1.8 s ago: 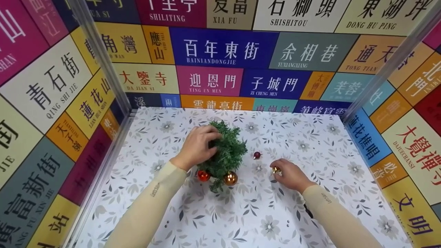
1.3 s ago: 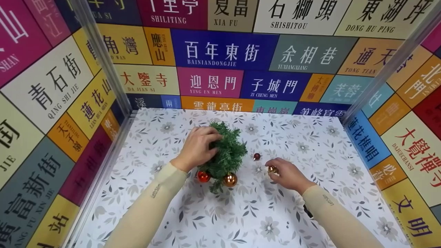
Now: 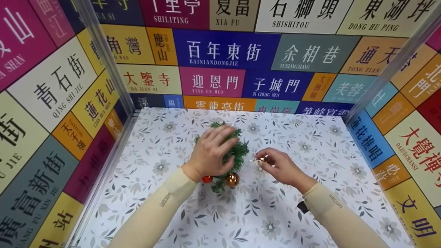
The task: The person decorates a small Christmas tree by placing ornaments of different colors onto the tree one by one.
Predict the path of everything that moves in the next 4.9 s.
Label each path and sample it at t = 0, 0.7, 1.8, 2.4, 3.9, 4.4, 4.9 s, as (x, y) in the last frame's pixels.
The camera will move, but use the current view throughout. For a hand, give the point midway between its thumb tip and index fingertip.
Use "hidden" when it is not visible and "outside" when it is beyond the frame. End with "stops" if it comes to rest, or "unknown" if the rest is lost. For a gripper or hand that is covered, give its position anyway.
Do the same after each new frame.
small gold ball ornament: (262, 160) (258, 164) hidden (251, 172) hidden hidden hidden
left hand: (240, 144) (249, 157) (244, 160) stops
right hand: (261, 157) (259, 159) (253, 163) (252, 159) (246, 161) stops

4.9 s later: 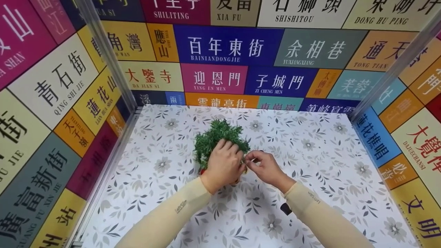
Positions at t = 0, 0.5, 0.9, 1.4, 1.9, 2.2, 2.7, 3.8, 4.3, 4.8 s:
left hand: (246, 156) (245, 154) (245, 153) (244, 153) (243, 156) (244, 157) (244, 158) (240, 141) stops
right hand: (249, 158) (250, 158) (251, 154) (248, 155) (246, 161) (245, 162) (246, 162) (266, 159) (268, 154) (264, 153)

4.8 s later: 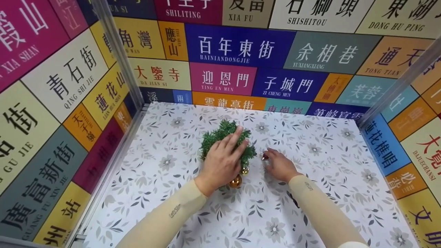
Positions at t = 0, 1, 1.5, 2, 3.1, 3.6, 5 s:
small gold ball ornament: (245, 171) (245, 171) (241, 175) (236, 179) (221, 182) (215, 182) (212, 183)
left hand: (247, 146) (246, 147) (242, 150) (235, 152) (222, 151) (217, 150) (214, 151)

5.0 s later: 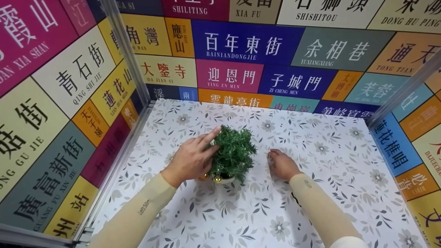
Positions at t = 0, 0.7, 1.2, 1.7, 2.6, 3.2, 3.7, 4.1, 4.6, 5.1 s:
small dark red ball ornament: hidden (267, 162) (256, 168) (251, 170) hidden hidden (239, 184) stops
left hand: (219, 148) (221, 149) (229, 155) (245, 165) (242, 170) stops
right hand: (274, 156) (267, 159) (256, 167) (250, 169) (247, 177) (244, 178) (245, 177) (248, 172) stops

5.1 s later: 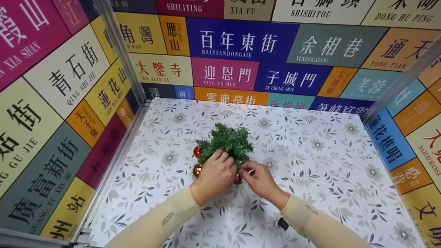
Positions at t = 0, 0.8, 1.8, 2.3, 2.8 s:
right hand: (244, 169) (244, 170) (245, 173) (253, 169) (267, 168)

